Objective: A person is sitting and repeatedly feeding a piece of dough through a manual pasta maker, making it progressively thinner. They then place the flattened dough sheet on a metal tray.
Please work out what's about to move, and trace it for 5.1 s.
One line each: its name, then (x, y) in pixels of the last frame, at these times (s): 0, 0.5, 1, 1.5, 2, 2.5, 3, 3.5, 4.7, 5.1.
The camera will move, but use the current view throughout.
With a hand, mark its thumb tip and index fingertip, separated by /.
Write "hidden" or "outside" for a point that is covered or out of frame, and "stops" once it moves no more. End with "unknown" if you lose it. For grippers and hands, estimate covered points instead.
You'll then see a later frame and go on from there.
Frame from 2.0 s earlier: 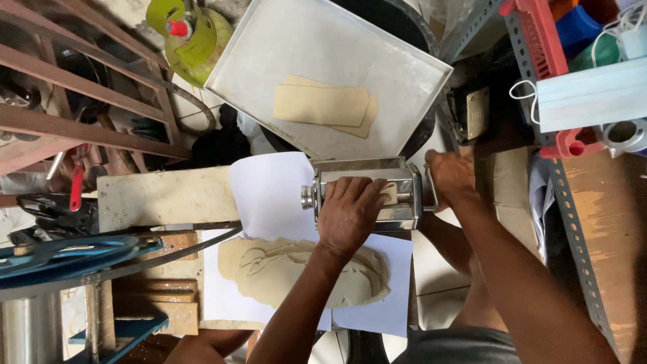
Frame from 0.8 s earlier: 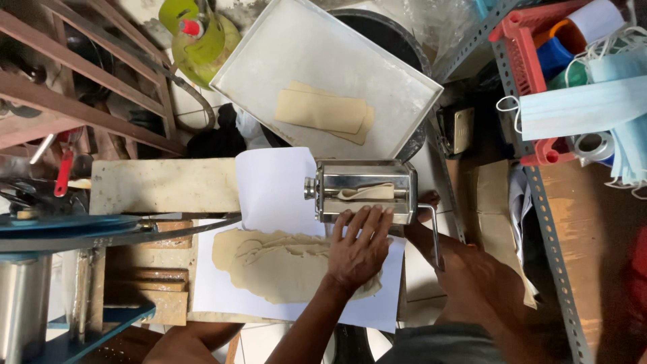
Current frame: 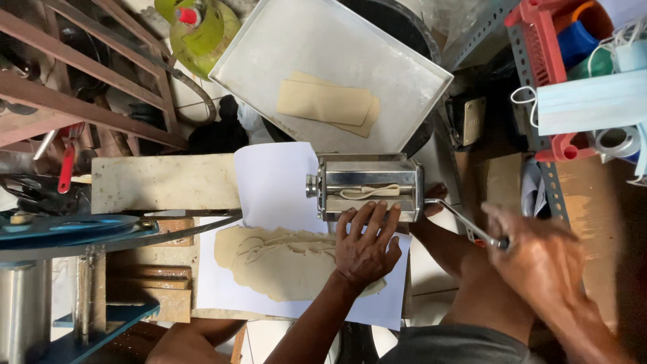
smooth dough sheet: (370, 191) (370, 190) (371, 195) (376, 197) (387, 221) (403, 258) (411, 202) (391, 127) (433, 202) (376, 266)
pasta maker crank handle: (470, 224) (471, 177) (451, 166) (436, 183) (449, 246) (472, 180) (491, 184) (491, 184) (440, 175) (435, 227)
left hand: (393, 234)/(398, 207) (389, 248)/(384, 226) (363, 217)/(364, 218) (361, 217)/(356, 204) (362, 226)/(361, 215) (390, 269)/(386, 266) (414, 165)/(402, 164) (396, 71)/(412, 41) (419, 205)/(434, 169) (365, 344)/(391, 323)
right hand: (504, 228)/(487, 212) (496, 131)/(481, 131) (449, 115)/(460, 130) (424, 159)/(432, 157) (459, 303)/(403, 223) (479, 170)/(517, 99) (401, 274)/(381, 195) (389, 185)/(401, 180) (450, 174)/(453, 139) (437, 244)/(437, 237)

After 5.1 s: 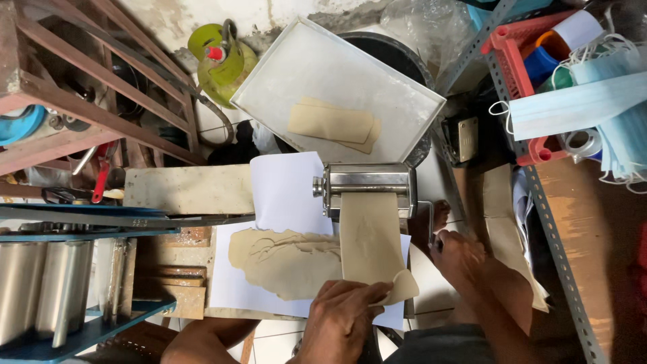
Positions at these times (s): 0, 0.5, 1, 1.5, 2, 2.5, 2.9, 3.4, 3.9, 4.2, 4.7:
smooth dough sheet: (372, 241) (372, 238) (373, 232) (370, 229) (371, 222) (371, 214) (370, 212) (373, 207) (376, 203) (378, 204) (371, 198)
pasta maker crank handle: (432, 224) (459, 198) (436, 170) (433, 225) (457, 191) (443, 166) (432, 214) (458, 191) (437, 176) (429, 213) (462, 201)
left hand: (363, 308)/(386, 288) (385, 302)/(388, 292) (380, 286)/(388, 279) (372, 280)/(384, 265) (369, 265)/(383, 252) (369, 249)/(380, 245) (373, 243)/(382, 237) (370, 228)/(380, 228) (366, 220)/(379, 219) (361, 217)/(376, 213) (353, 234)/(340, 219)
right hand: (437, 246)/(437, 240) (498, 186)/(485, 189) (453, 153)/(439, 141) (439, 253)/(440, 251) (498, 181)/(492, 180) (458, 148)/(457, 137) (439, 225)/(442, 228) (503, 173)/(487, 176) (441, 157)/(440, 147) (428, 225)/(433, 215) (495, 182)/(492, 183)

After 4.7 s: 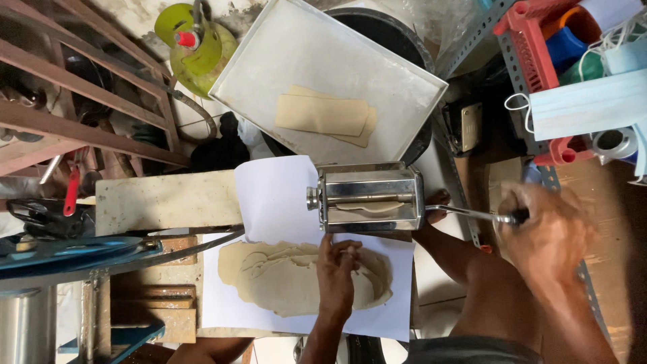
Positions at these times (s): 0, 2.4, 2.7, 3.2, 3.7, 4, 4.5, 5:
smooth dough sheet: (370, 207) (447, 337) (399, 343) (350, 326) (355, 272) (345, 124) (320, 110) (320, 110)
pasta maker crank handle: (475, 213) (443, 206) stops
left hand: (351, 247)/(336, 229) outside outside/(352, 344) outside/(311, 361) (271, 306)/(287, 280) (222, 110)/(227, 119) (233, 208)/(235, 192) (288, 292)/(251, 273)
right hand: (511, 188)/(508, 190) outside/(435, 316) outside/(407, 357) (387, 351)/(388, 330) (440, 287)/(454, 297) (433, 138)/(429, 113) (467, 178)/(468, 172) (352, 297)/(360, 267)

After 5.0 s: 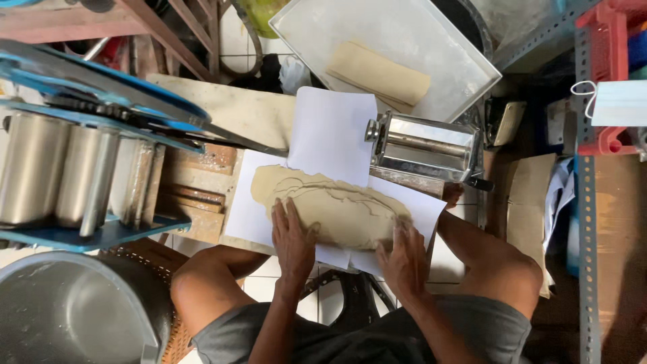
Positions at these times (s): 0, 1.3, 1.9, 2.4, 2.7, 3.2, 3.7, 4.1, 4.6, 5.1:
ragged dough piece: (342, 219) (336, 222) (313, 225) (337, 233) (348, 229) (344, 225) (344, 229) stops
left hand: (317, 225)/(288, 199) (339, 255)/(351, 256) (297, 235)/(330, 244) (285, 225)/(284, 214) (305, 226)/(301, 212) (344, 235)/(336, 216) (329, 239)/(323, 215) (333, 237)/(322, 215) (339, 244)/(332, 214) (331, 240)/(321, 212)
right hand: (378, 243)/(395, 217) (376, 240)/(393, 232) (313, 239)/(322, 241) (390, 233)/(391, 237) (392, 232)/(399, 227) (347, 234)/(353, 228) (361, 246)/(366, 223) (342, 251)/(351, 224) (338, 249)/(348, 222) (342, 248)/(353, 220)

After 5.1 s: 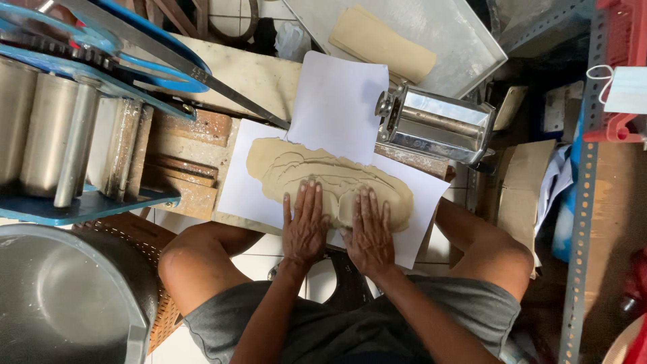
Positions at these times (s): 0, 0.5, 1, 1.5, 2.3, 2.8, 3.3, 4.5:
ragged dough piece: (340, 205) (338, 202) (365, 229) (381, 255) (399, 245) (436, 159) (450, 143) (455, 142)
pasta maker crank handle: (482, 165) (482, 165) (482, 165) (482, 165) (482, 165) (482, 165) (482, 165) (474, 188)
left hand: (329, 215)/(320, 187) (323, 202)/(310, 199) (335, 216)/(351, 219) (339, 232)/(356, 243) (389, 251)/(380, 217) (433, 161)/(428, 134) (458, 125)/(438, 120) (451, 133)/(444, 126)
right hand: (340, 224)/(354, 195) (353, 210)/(369, 201) (392, 229)/(387, 215) (413, 243)/(404, 243) (416, 237)/(410, 228) (463, 152)/(444, 164) (467, 132)/(459, 146) (477, 214)/(477, 210)

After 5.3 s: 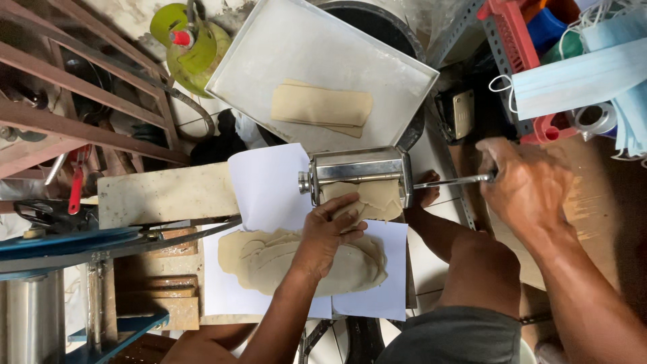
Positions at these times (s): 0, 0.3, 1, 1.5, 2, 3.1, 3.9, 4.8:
ragged dough piece: (364, 199) (366, 199) (375, 195) (377, 199) (379, 209) (384, 206) (383, 199) (391, 209)
pasta maker crank handle: (455, 181) (451, 156) (434, 158) (427, 174) (430, 210) (447, 241) (461, 193) (434, 183)
left hand: (357, 210)/(357, 196) (351, 212)/(338, 184) (367, 212)/(381, 194) (366, 214)/(379, 198) (374, 211)/(377, 208) (366, 228)/(365, 168) (362, 223)/(367, 168) (366, 228)/(370, 168)
right hand: (499, 159)/(482, 153) (487, 131)/(468, 122) (446, 110)/(448, 120) (433, 141)/(432, 156) (428, 205)/(432, 208) (459, 269)/(462, 262) (508, 166)/(492, 172) (436, 151)/(435, 160)

